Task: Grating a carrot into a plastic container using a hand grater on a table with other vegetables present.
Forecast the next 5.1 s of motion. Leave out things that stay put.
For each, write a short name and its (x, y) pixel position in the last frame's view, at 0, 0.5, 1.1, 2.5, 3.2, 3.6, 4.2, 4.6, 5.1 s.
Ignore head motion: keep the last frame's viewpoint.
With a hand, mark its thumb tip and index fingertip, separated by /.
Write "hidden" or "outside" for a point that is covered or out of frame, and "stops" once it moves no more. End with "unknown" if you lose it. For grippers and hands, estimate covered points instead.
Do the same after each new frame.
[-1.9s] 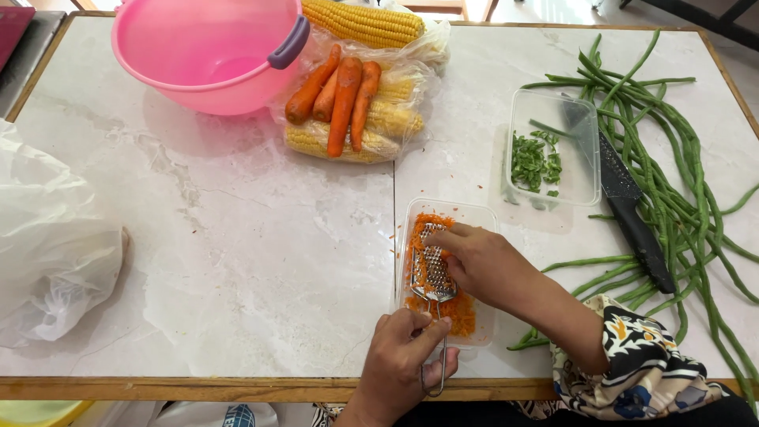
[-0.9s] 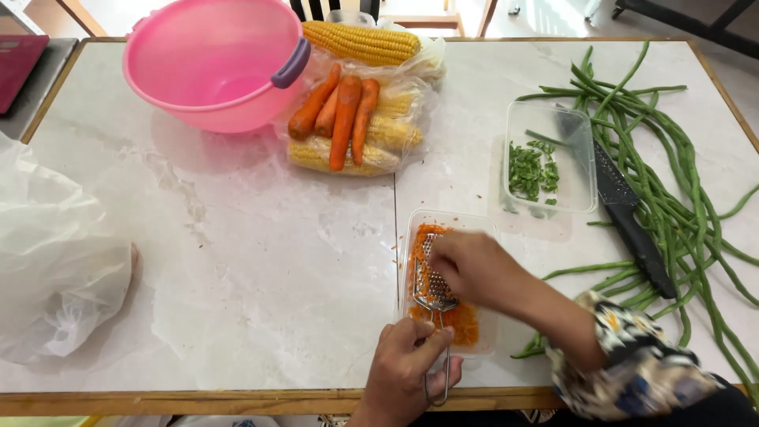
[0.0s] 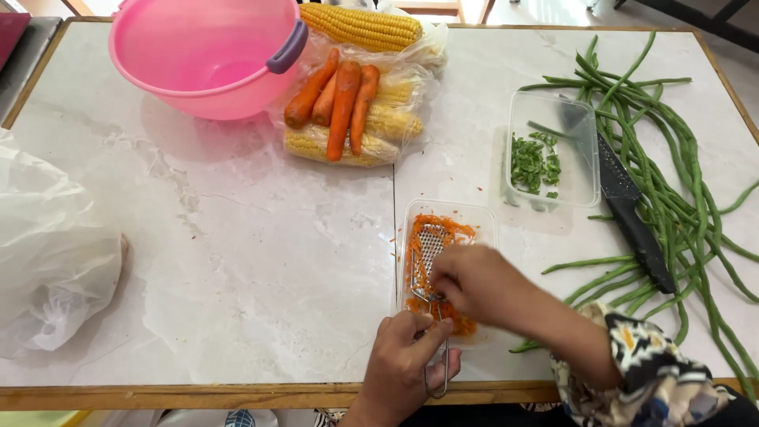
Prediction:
small carrot stub: hidden (423, 233) (435, 249) hidden hidden (423, 249) hidden hidden hidden
right hand: (445, 284)/(438, 289) (430, 228)/(424, 234) (442, 250)/(433, 250) (430, 243)/(429, 253) (431, 277)/(431, 282) (431, 248)/(429, 251) (443, 243)/(434, 234) (483, 288)/(471, 276) (357, 131)/(330, 128)

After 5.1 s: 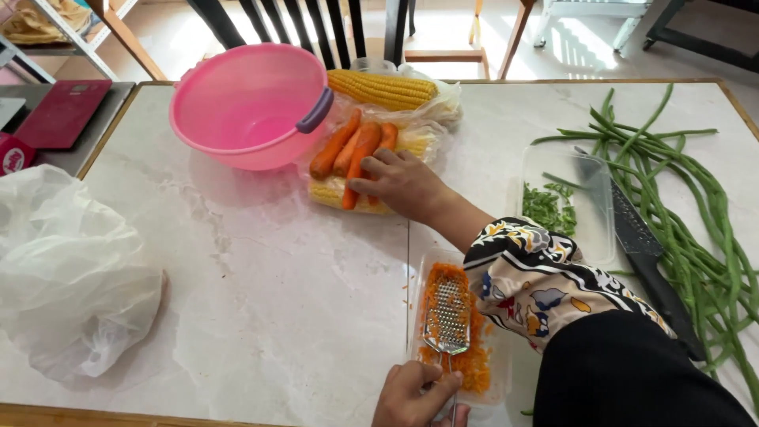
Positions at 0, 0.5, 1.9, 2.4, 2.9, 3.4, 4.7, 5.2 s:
slender carrot: (384, 147) (382, 166) (453, 286) (453, 283) (453, 279) (450, 279) (443, 299) (453, 274)
right hand: (375, 185)/(350, 182) (388, 171)/(373, 164) (471, 312)/(447, 279) (478, 301)/(470, 300) (474, 295)/(469, 294) (470, 294)/(462, 297) (468, 317)/(450, 295) (470, 293)/(470, 292)

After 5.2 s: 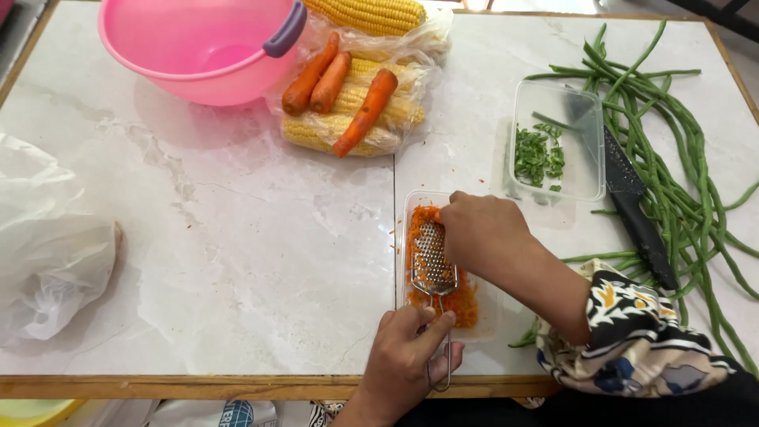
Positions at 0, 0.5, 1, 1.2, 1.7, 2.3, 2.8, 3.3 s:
metal hand grater: (433, 269) (432, 268) (432, 270) (434, 269) (433, 268) (429, 266) (433, 269) (443, 241)
slender carrot: (439, 217) (429, 222) (428, 224) (437, 227) (450, 276) (463, 254) (473, 237) (501, 265)
left hand: (457, 337)/(450, 316) (455, 335)/(448, 314) (454, 338)/(448, 315) (455, 338)/(448, 317) (454, 336)/(448, 315) (454, 336)/(451, 313) (454, 338)/(447, 316) (442, 286)/(439, 260)
right hand: (458, 236)/(457, 235) (447, 234)/(447, 240) (445, 234)/(443, 235) (451, 247)/(441, 230) (460, 289)/(445, 278) (449, 285)/(453, 280) (484, 230)/(464, 231) (515, 257)/(488, 247)

